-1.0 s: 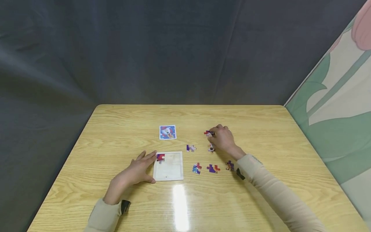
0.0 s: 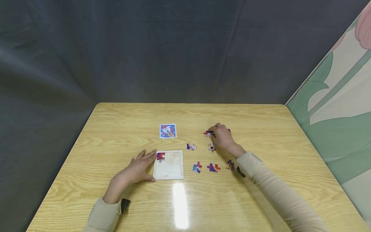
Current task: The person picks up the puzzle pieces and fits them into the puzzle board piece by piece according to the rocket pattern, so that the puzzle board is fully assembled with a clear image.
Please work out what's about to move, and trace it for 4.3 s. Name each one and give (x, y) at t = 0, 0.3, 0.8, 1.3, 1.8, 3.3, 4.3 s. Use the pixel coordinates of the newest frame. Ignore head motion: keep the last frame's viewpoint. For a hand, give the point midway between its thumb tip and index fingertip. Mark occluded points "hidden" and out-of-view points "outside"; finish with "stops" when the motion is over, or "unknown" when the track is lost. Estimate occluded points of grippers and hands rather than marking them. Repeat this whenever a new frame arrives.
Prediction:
red, white and navy edge puzzle piece: (209, 133) (209, 133) (208, 133) (209, 133) (209, 134) (174, 162) (172, 162)
right hand: (213, 134) (214, 134) (214, 134) (216, 134) (213, 135) (179, 163) (178, 162)

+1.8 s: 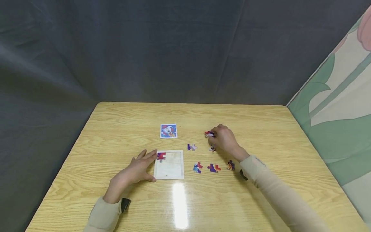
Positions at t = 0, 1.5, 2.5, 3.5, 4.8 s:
red, white and navy edge puzzle piece: (209, 134) (175, 162) (173, 162) (173, 158) (171, 155)
right hand: (214, 135) (180, 163) (178, 162) (179, 160) (176, 156)

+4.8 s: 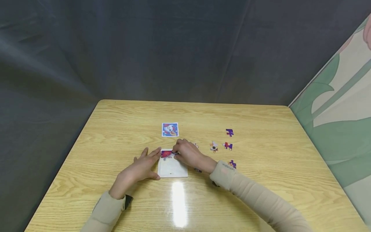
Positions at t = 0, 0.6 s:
right hand: (177, 155) (212, 133)

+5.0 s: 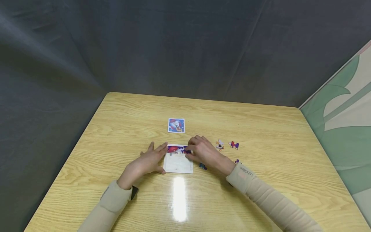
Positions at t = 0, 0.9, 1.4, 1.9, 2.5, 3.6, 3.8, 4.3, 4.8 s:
right hand: (190, 153) (189, 153) (189, 153) (189, 153) (189, 153) (189, 153) (189, 154) (189, 154) (197, 145)

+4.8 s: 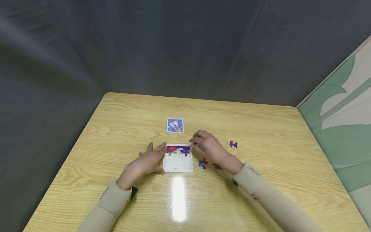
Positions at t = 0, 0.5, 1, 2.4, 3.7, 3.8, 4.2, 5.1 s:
purple and white edge puzzle piece: (195, 144) (195, 144) (197, 143) (196, 146) (195, 146) (195, 146) (189, 150) (178, 156)
right hand: (195, 145) (215, 144) (203, 144) (203, 146) (200, 146) (199, 146) (193, 150) (183, 156)

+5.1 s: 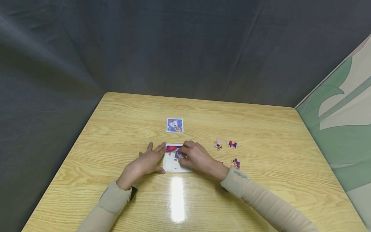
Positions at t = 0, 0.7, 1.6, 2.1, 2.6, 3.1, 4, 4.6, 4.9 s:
purple and white edge puzzle piece: (178, 155) (178, 154) (169, 156) stops
right hand: (183, 156) (183, 155) (174, 157) (173, 158) (173, 159) (182, 156) (191, 153) stops

